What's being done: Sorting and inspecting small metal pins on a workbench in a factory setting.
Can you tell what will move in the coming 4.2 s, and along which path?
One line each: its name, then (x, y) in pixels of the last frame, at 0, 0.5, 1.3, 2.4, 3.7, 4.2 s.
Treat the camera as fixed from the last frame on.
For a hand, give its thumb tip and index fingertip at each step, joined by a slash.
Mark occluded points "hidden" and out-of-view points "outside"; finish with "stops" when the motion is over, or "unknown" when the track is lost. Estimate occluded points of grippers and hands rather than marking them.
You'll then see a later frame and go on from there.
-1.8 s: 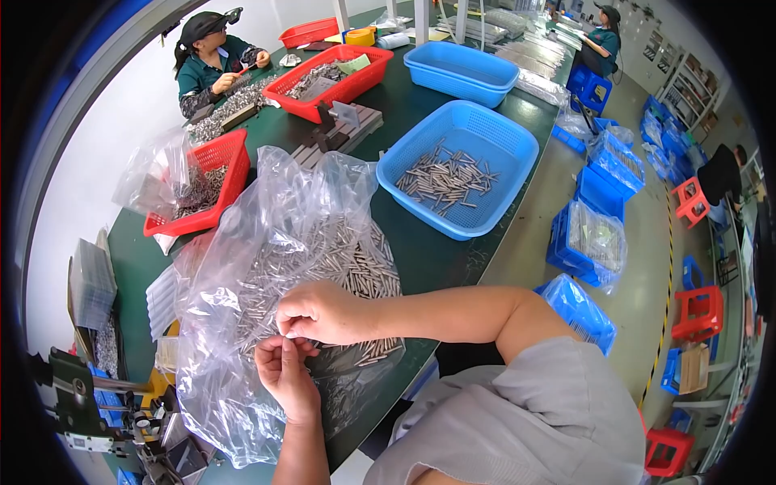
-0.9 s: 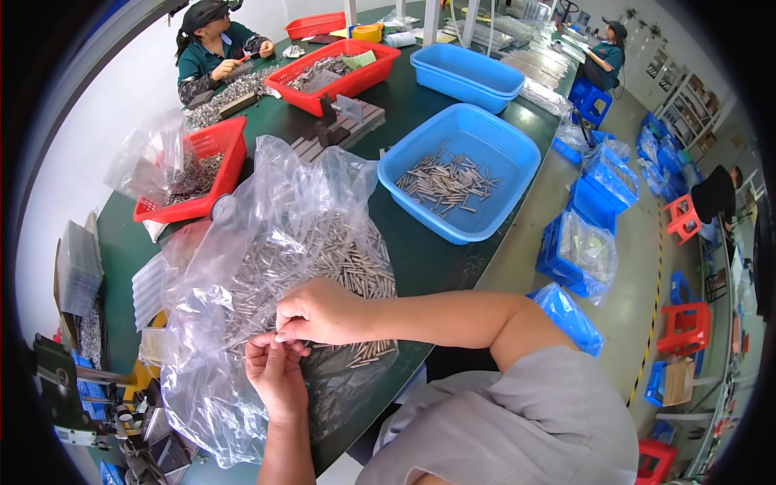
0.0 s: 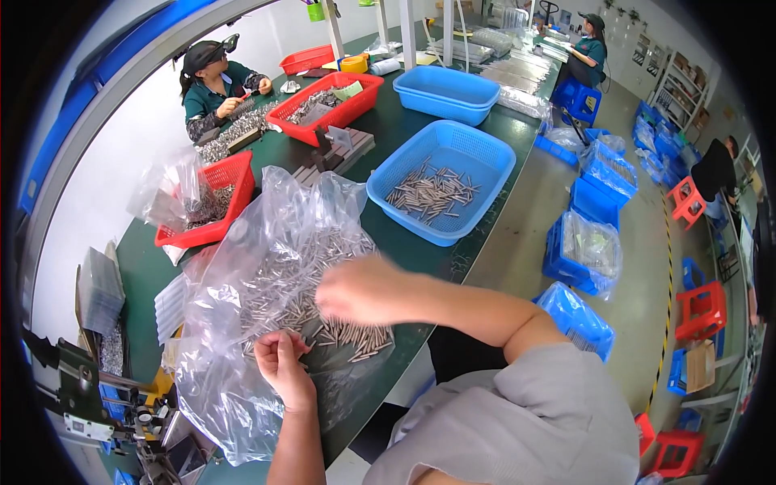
right hand: (342, 311)/(339, 301) (307, 339)/(309, 332) (293, 334)/(296, 325) (291, 335)/(298, 329) (350, 202)/(359, 201) (313, 339)/(316, 334)

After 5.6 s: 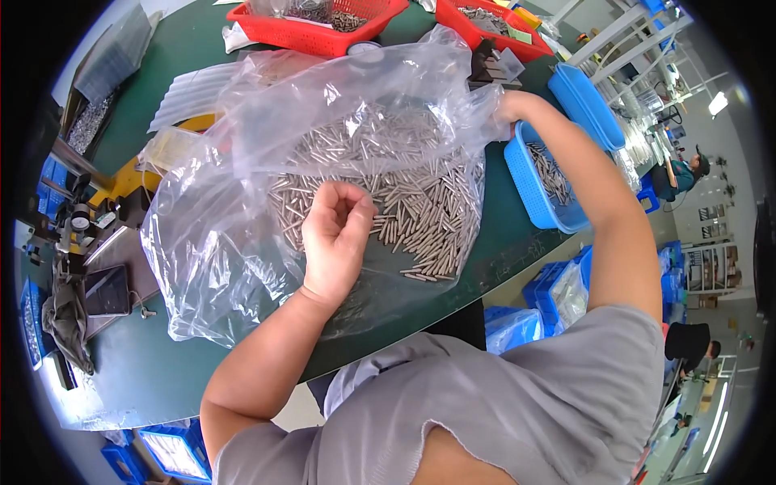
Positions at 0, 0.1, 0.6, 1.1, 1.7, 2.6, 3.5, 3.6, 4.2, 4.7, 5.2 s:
left hand: (369, 202)/(364, 200) (373, 203)/(368, 201) (362, 189)/(357, 192) (356, 188)/(352, 188) (352, 205)/(348, 207) (350, 204)/(348, 200) (353, 204)/(350, 205) (352, 204)/(349, 205) (337, 198)/(334, 201) (349, 202)/(346, 205) (352, 203)/(349, 205)
right hand: (495, 123)/(493, 126) (498, 121)/(499, 127) (520, 151)/(516, 142) (395, 214)/(393, 205) (374, 215)/(363, 194) (377, 205)/(378, 197) (562, 146)/(570, 154) (557, 145)/(566, 152) (371, 223)/(374, 216) (375, 208)/(383, 200) (376, 205)/(376, 194)

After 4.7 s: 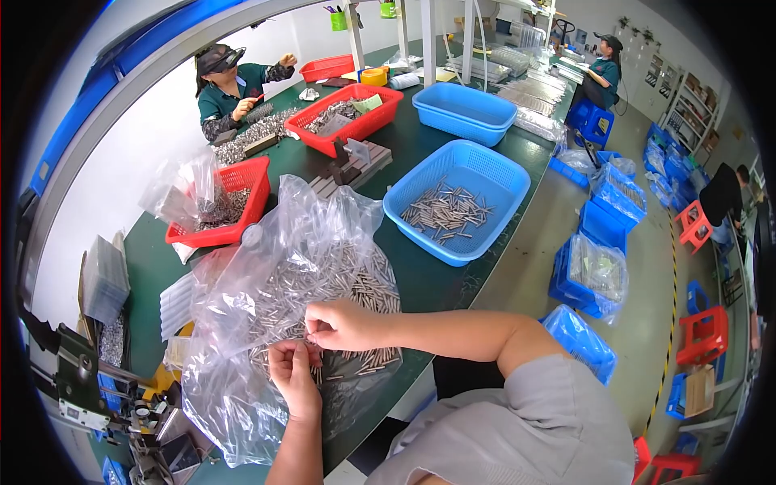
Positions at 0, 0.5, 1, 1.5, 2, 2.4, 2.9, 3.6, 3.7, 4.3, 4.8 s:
right hand: (314, 339)/(316, 331) (317, 335)/(313, 328) (316, 339)/(312, 334) (315, 337)/(313, 332) (312, 344)/(312, 334) (311, 348)/(320, 335) (386, 214)/(393, 214) (321, 343)/(322, 337) (316, 333)/(315, 325) (313, 334)/(312, 330) (317, 340)/(316, 336)

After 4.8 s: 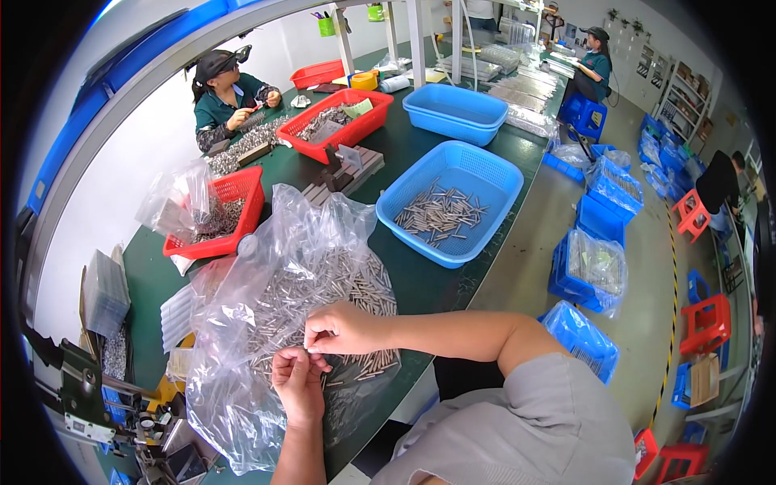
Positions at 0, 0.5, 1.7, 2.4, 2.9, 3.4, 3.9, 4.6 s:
right hand: (316, 347)/(314, 343) (389, 219)/(389, 216) (324, 345)/(321, 337) (321, 346)/(317, 343) (315, 350)/(317, 342) (369, 237)/(371, 229) (318, 355)/(319, 349) (310, 348)/(309, 343)

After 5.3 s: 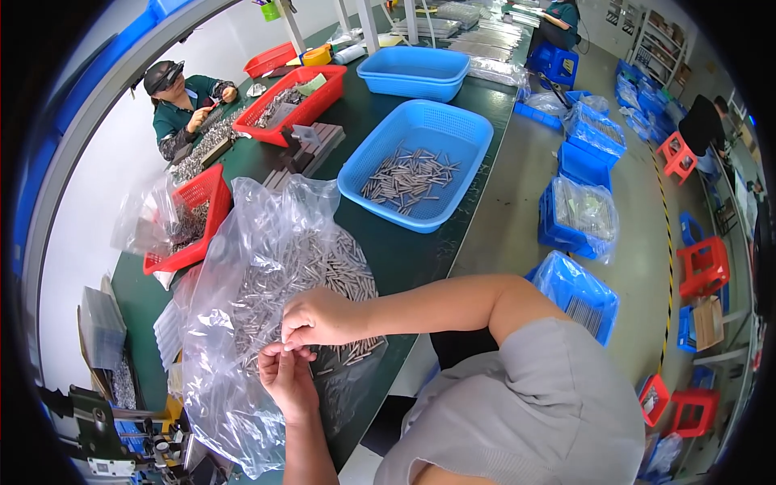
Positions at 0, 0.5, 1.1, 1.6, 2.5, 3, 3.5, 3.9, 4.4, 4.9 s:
small metal pin: (286, 348) (286, 329) hidden hidden hidden hidden hidden hidden hidden hidden
small metal pin: hidden hidden hidden hidden (295, 332) (299, 352) hidden hidden hidden hidden
left hand: (281, 349)/(282, 345) (281, 350)/(281, 348) (282, 346)/(284, 349) (273, 342)/(271, 341) (289, 338)/(289, 335) (296, 350)/(295, 347) (296, 343)/(294, 343) (296, 340)/(294, 340) (283, 334)/(283, 333) (281, 334)/(280, 332)
right hand: (293, 346)/(292, 339) (292, 325)/(295, 319) (300, 290)/(303, 285) (335, 307)/(330, 297) (301, 326)/(298, 323) (304, 350)/(305, 335) (364, 173)/(370, 168) outside (345, 403)/(340, 393) (326, 331)/(323, 330)

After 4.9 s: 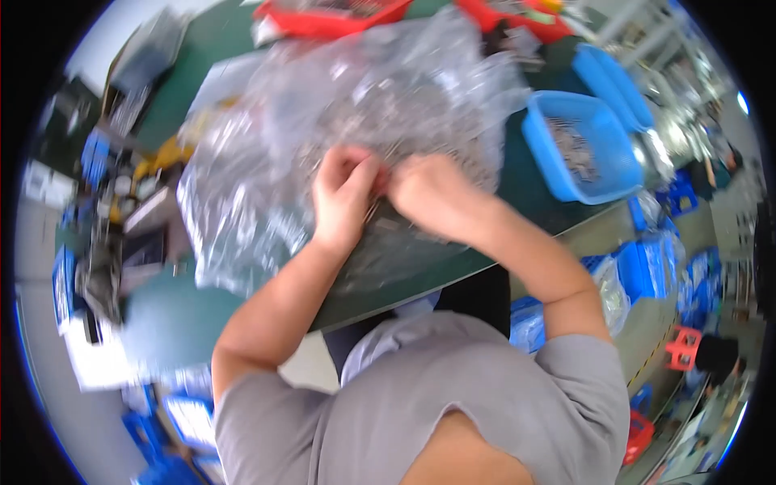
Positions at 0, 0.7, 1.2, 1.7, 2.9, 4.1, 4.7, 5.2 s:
small metal pin: hidden hidden hidden hidden hidden (399, 176) (379, 176) (382, 179)
left hand: (371, 160)/(369, 158) (365, 171)/(366, 171) (359, 168)/(361, 168) (359, 170)/(361, 169) (363, 163)/(362, 161) (381, 173)/(380, 169) (363, 175)/(362, 173) (370, 179)/(368, 178)
right hand: (408, 193)/(405, 191) (388, 170)/(388, 165) (386, 171)/(385, 162) (386, 170)/(386, 164) (425, 179)/(419, 168) (414, 175)/(412, 170) (399, 179)/(403, 179) (398, 183)/(398, 181)

